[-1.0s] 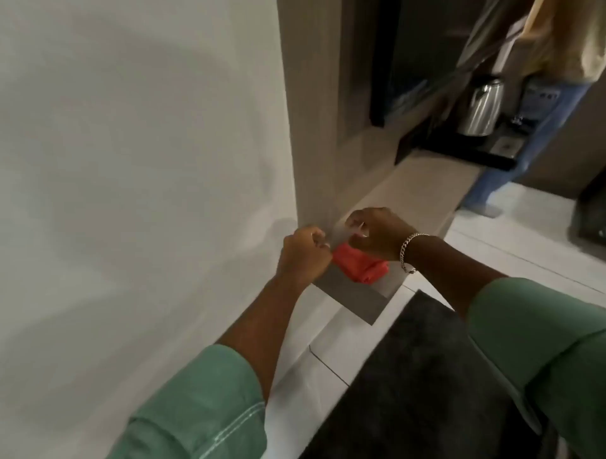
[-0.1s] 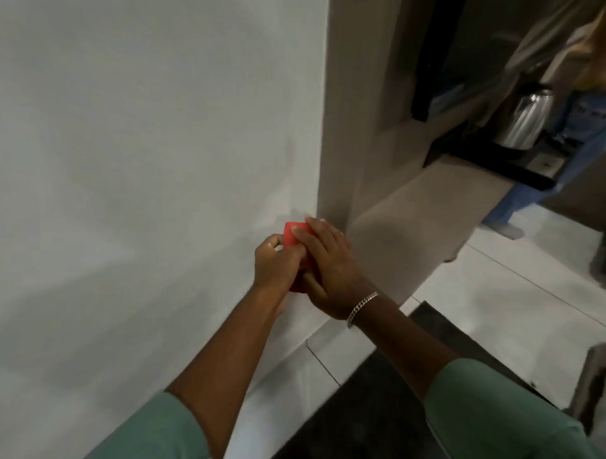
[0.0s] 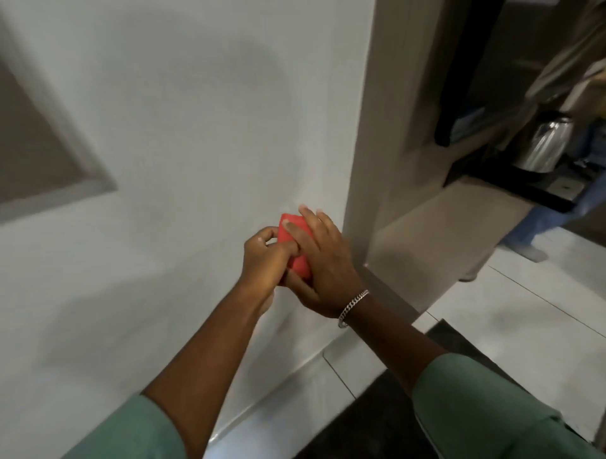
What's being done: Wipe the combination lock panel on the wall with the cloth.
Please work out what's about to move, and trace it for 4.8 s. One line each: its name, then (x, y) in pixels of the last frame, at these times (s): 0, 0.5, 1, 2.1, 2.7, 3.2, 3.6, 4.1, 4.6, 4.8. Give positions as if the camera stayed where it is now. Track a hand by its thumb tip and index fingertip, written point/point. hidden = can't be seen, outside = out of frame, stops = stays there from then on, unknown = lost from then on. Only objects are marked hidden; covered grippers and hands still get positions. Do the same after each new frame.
left hand: (296, 245)/(297, 235) outside unknown
right hand: (281, 266)/(287, 223) outside unknown

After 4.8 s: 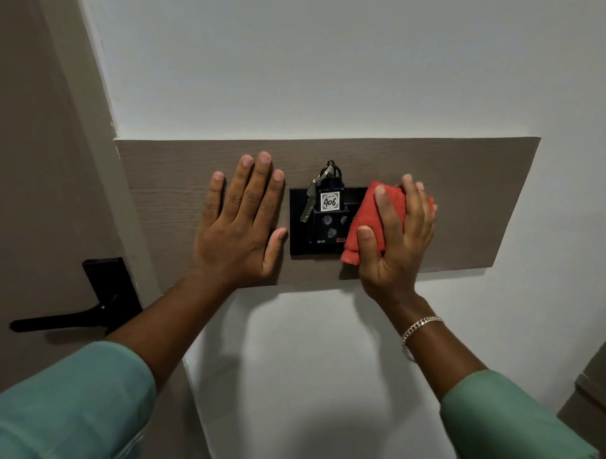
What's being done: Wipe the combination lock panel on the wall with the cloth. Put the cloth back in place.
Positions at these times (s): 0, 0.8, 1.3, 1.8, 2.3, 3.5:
red cloth: (382, 221) (378, 240) (374, 240) (339, 227) (346, 248) (592, 366)
left hand: (281, 221)/(272, 166) (281, 222)/(273, 166) (282, 224)/(272, 167) (282, 224)/(271, 167) (279, 231)/(270, 167) (586, 353)/(569, 341)
right hand: (365, 218)/(381, 181) (352, 252)/(364, 214) (345, 255)/(364, 213) (313, 237)/(333, 195) (324, 264)/(336, 219) outside

